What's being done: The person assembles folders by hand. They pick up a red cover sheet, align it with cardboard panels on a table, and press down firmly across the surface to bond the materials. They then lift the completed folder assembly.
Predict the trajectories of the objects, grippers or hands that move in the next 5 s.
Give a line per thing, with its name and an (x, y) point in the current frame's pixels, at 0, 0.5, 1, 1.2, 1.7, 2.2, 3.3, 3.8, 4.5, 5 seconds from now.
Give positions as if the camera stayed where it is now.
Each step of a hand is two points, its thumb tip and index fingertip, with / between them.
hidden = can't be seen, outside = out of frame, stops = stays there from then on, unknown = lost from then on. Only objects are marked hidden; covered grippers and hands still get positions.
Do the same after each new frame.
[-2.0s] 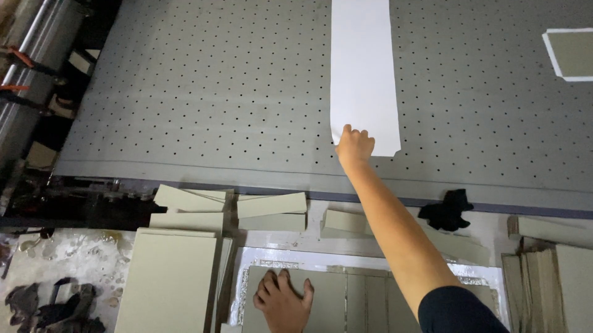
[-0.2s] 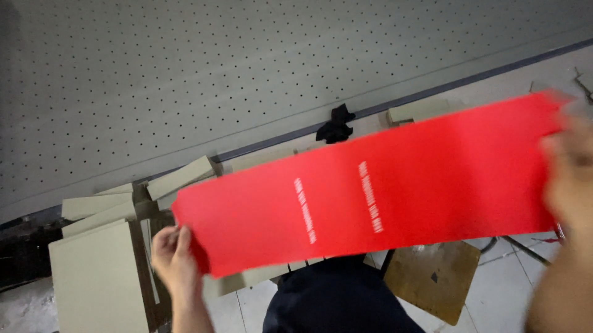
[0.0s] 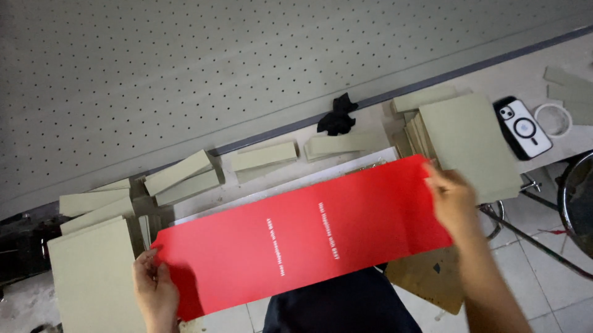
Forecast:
left hand: (160, 268)/(156, 250) (179, 271)/(182, 243) (185, 263)/(189, 241) (184, 262)/(189, 241) (186, 266)/(189, 242) (187, 275)/(190, 244) (185, 273)/(188, 246) (189, 277)/(189, 248) (281, 219)/(272, 199) (221, 234)/(192, 223)
right hand: (433, 183)/(428, 164) (401, 188)/(394, 173) (399, 188)/(391, 172) (400, 188)/(392, 172) (401, 190)/(393, 174) (406, 186)/(398, 174) (409, 190)/(398, 177) (406, 187)/(398, 176) (303, 209)/(303, 189) (371, 184)/(383, 160)

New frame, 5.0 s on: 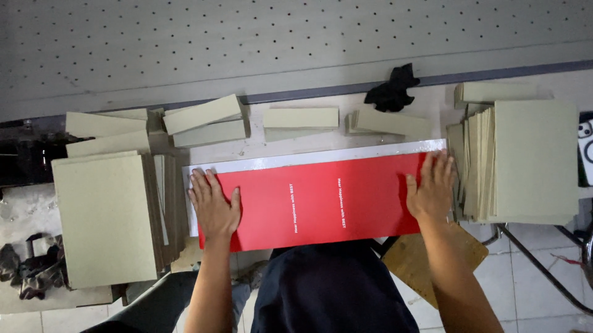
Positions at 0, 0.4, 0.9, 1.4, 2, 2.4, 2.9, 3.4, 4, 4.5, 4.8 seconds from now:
red cover sheet with white back: (317, 205) (318, 204) (317, 197) (313, 203) (316, 200) (312, 198) (313, 208) (315, 211) (311, 171) outside outside
large grey cardboard panel: (105, 222) (105, 222) (105, 222) (105, 222) (105, 222) (105, 222) (105, 222) (105, 222) (105, 222) (105, 222) (96, 235)
large grey cardboard panel: (536, 158) (536, 158) (536, 158) (536, 158) (536, 158) (536, 158) (536, 158) (536, 158) (536, 158) (536, 158) (526, 172)
left hand: (238, 188)/(209, 170) (306, 181)/(299, 156) (319, 186)/(316, 162) (240, 206)/(223, 186) (317, 189)/(312, 164) (317, 221)/(318, 197) (236, 224)/(217, 204) (219, 254)/(223, 240) (160, 188)/(147, 177) (155, 118)/(92, 65) (150, 212)/(97, 201)
right hand: (410, 174)/(432, 152) (313, 187)/(325, 153) (304, 231)/(322, 187) (372, 208)/(399, 178) (309, 218)/(323, 178) (310, 238)/(324, 195) (385, 220)/(410, 187) (412, 231)/(414, 225) (467, 154)/(481, 147) (463, 40)/outside (475, 164)/(523, 149)

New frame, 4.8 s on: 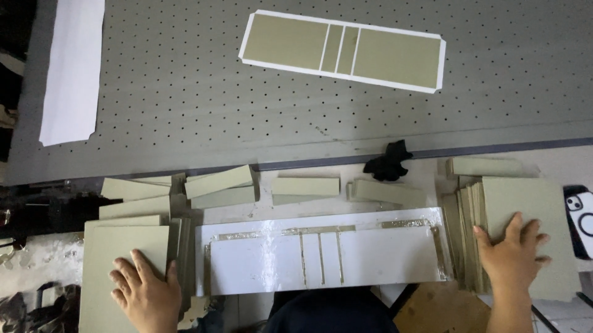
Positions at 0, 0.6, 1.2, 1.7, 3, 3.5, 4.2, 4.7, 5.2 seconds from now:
large grey cardboard panel: (125, 285) (218, 271) (257, 272) stops
large grey cardboard panel: (528, 236) (437, 240) (391, 270) (390, 265) (395, 261) stops
narrow grey cardboard strip: (391, 192) (391, 192) (391, 192) (391, 192) (389, 204) (341, 281) (337, 261) stops
narrow grey cardboard strip: (306, 187) (306, 187) (306, 187) (306, 187) (306, 187) (306, 187) (315, 204) (312, 178) (309, 257)
left hand: (174, 263)/(130, 253) (235, 303)/(242, 282) (260, 302)/(282, 284) (262, 300)/(283, 284) (248, 275)/(246, 259) (290, 250)/(296, 242) (296, 217)/(305, 208) (308, 193)/(313, 192) (308, 264)/(301, 257)
right hand: (478, 226)/(522, 214) (432, 273)/(425, 251) (386, 294)/(375, 287) (381, 291)/(372, 282) (393, 208)/(388, 200) (346, 281)/(343, 273) (341, 265)/(339, 259) (341, 264)/(339, 259) (340, 272)/(341, 252)

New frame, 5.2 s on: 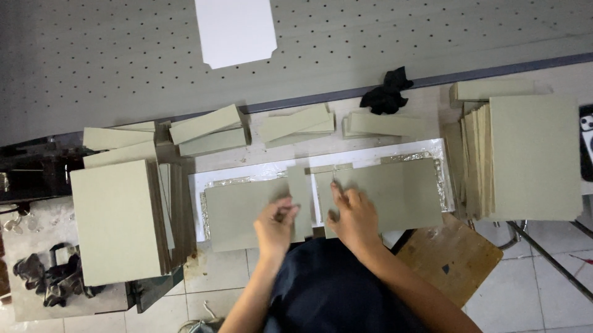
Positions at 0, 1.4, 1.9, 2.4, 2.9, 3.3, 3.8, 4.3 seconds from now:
red cover sheet with white back: (234, 17) (234, 17) (234, 17) (234, 17) outside outside outside outside
narrow grey cardboard strip: (299, 202) (297, 210) (308, 214) stops
left hand: (297, 207)/(291, 201) (286, 205)/(288, 185) (274, 217)/(268, 200) (272, 212)/(267, 197) (273, 209)/(264, 198) (272, 206)/(263, 195) (268, 208)/(258, 196) (266, 213)/(255, 201)
right hand: (331, 213)/(332, 193) (317, 213)/(317, 186) (353, 214)/(359, 193) (351, 195)/(357, 180) (348, 51)/(360, 31) (360, 45)/(373, 7) (381, 32)/outside (421, 25)/outside

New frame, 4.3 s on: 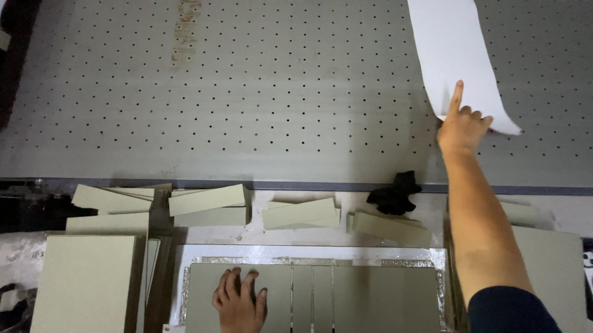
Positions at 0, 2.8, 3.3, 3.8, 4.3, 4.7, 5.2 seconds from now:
red cover sheet with white back: (454, 51) (415, 328) outside (389, 324) (387, 322) (378, 320) (338, 318)
left hand: (264, 290)/(254, 274) (216, 278)/(198, 272) (203, 300)/(215, 266) (207, 291)/(220, 260) stops

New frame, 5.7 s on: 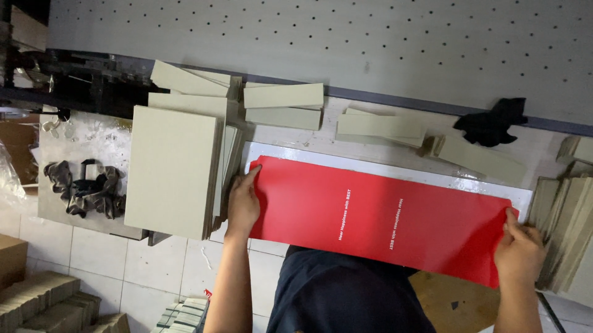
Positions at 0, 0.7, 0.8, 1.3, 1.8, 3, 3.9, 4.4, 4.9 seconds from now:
red cover sheet with white back: (372, 220) (373, 219) (372, 219) (375, 216) (373, 215) (368, 208) (369, 210) (365, 214) (364, 219)
left hand: (246, 189)/(258, 165) (245, 194)/(258, 166) (247, 195)/(258, 166) (258, 180)/(262, 164) (295, 176)/(279, 148) (369, 213)/(374, 189) (377, 197)/(380, 170) (295, 200)/(283, 175) (278, 204)/(265, 177)
right hand: (512, 232)/(509, 213) (511, 232)/(508, 213) (508, 229)/(504, 216) (489, 212)/(522, 192) (446, 208)/(477, 185) (380, 228)/(404, 201) (365, 223)/(388, 196) (433, 227)/(466, 209) (448, 234)/(478, 212)

